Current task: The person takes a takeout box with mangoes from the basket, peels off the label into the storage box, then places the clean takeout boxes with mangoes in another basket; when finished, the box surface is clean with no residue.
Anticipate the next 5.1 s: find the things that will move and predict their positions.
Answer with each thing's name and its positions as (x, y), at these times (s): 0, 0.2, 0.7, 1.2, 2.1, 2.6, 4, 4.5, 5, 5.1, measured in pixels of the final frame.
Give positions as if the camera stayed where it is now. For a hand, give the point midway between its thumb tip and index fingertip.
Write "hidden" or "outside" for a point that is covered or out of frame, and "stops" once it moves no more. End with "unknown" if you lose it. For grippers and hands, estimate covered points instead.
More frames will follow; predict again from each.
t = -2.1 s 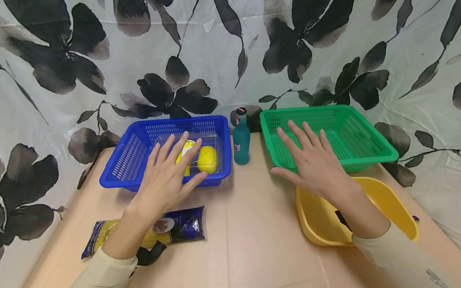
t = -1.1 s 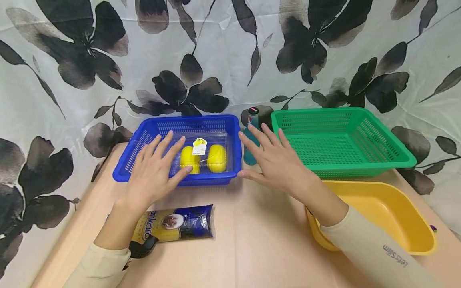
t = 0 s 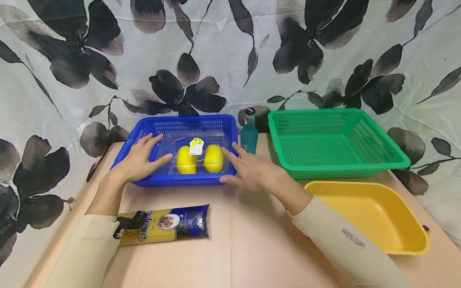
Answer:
clear plastic takeout box with two mangoes: (193, 154) (193, 154) (193, 154) (194, 154) (187, 148) (180, 139) (211, 153) (235, 164) (257, 178) (260, 181)
white and yellow mango label: (196, 146) (196, 146) (196, 146) (197, 146) (192, 143) (181, 130) (212, 146) (234, 154) (254, 165) (260, 167)
left hand: (164, 145) (163, 147) (164, 148) (165, 147) (154, 137) (138, 127) (163, 143) (177, 160) (197, 178) (199, 181)
right hand: (218, 164) (218, 164) (219, 163) (221, 164) (225, 161) (240, 153) (253, 157) (279, 161) (301, 171) (303, 174)

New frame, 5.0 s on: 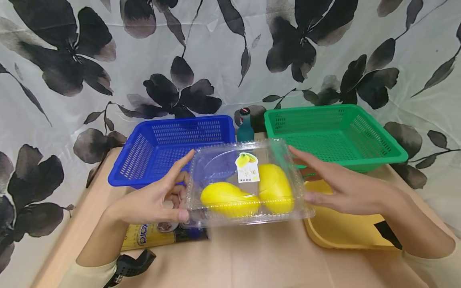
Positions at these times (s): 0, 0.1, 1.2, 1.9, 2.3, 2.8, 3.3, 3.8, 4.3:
clear plastic takeout box with two mangoes: (247, 182) (252, 185) (260, 204) (263, 216) (260, 216) (258, 215) stops
white and yellow mango label: (247, 168) (253, 169) (262, 190) (266, 204) (263, 205) (260, 204) stops
left hand: (191, 183) (194, 185) (209, 204) (213, 215) (214, 215) (214, 214) (220, 218) (228, 221) (228, 216)
right hand: (295, 172) (297, 174) (301, 191) (303, 207) (298, 209) (295, 206) (292, 211) stops

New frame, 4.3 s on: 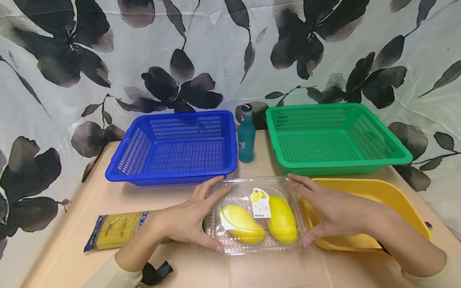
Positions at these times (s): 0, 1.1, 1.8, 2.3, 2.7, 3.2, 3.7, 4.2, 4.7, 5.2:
white and yellow mango label: (260, 203) (259, 208) (259, 208) (256, 203) (256, 203) (259, 199) (264, 199) (279, 208) (298, 205) (329, 203)
right hand: (292, 211) (253, 211) (249, 210) (251, 208) (254, 204) (261, 200) (262, 189) (283, 202) (308, 200) (336, 197)

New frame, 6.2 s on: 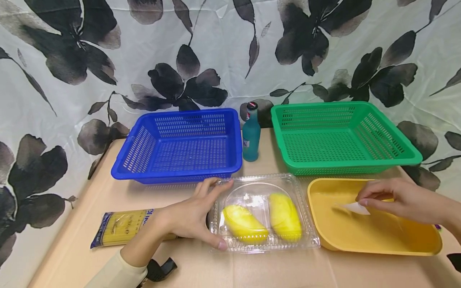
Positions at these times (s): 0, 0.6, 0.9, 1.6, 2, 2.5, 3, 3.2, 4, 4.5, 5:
clear plastic takeout box with two mangoes: (263, 214) (263, 213) (263, 213) (263, 213) (263, 213) (263, 214) (263, 212) (263, 213) (276, 197) (307, 163) (335, 138)
white and yellow mango label: (355, 208) (353, 217) stops
left hand: (228, 212) (229, 212) (229, 212) (230, 212) (229, 212) (230, 214) (230, 213) (231, 219) (238, 206) (267, 179) (302, 157)
right hand: (363, 205) (364, 214) (357, 209) (327, 203) (314, 199) (298, 208) (298, 212) (297, 211) (319, 200) (347, 175) (378, 149)

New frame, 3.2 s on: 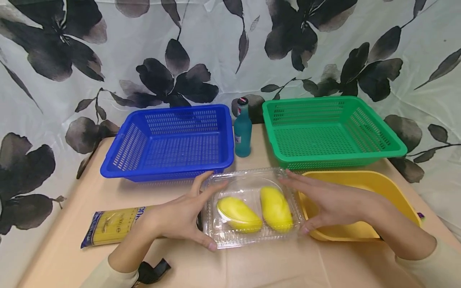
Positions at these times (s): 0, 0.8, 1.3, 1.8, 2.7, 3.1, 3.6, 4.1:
clear plastic takeout box with two mangoes: (254, 208) (266, 192) (296, 157) (322, 133) (330, 125) (322, 131) (319, 137) (315, 138)
left hand: (223, 215) (228, 202) (257, 174) (291, 152) (306, 131) (302, 129) (298, 132) (289, 137)
right hand: (287, 205) (307, 194) (335, 169) (364, 143) (362, 127) (348, 131) (342, 135) (340, 141)

